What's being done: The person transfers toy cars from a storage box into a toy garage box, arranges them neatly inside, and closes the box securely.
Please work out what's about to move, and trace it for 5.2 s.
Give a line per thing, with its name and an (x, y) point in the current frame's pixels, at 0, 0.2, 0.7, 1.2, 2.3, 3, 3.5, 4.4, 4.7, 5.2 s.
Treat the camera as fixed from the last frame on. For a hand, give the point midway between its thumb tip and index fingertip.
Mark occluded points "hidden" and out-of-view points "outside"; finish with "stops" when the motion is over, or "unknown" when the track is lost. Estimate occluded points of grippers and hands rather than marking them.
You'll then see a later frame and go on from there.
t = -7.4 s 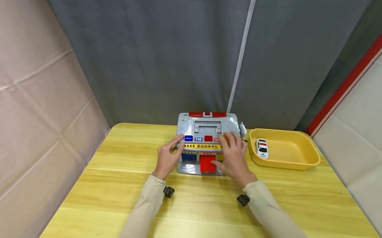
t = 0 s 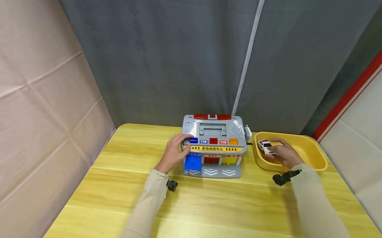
white toy police car: (266, 147) (267, 146) (269, 145) (269, 154) (237, 174) (218, 177) (204, 176) (195, 173) (195, 172) hidden
right hand: (269, 145) (269, 146) (270, 145) (270, 156) (239, 183) (219, 187) (204, 186) (192, 172) (191, 170) (194, 167)

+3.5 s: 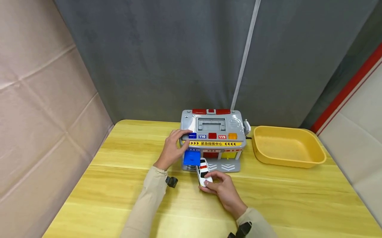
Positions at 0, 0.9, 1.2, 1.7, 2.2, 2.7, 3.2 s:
white toy police car: (204, 172) (194, 168) (194, 167) hidden hidden hidden hidden
right hand: (204, 182) (191, 168) (190, 166) (193, 162) (199, 162) (208, 163) (218, 154)

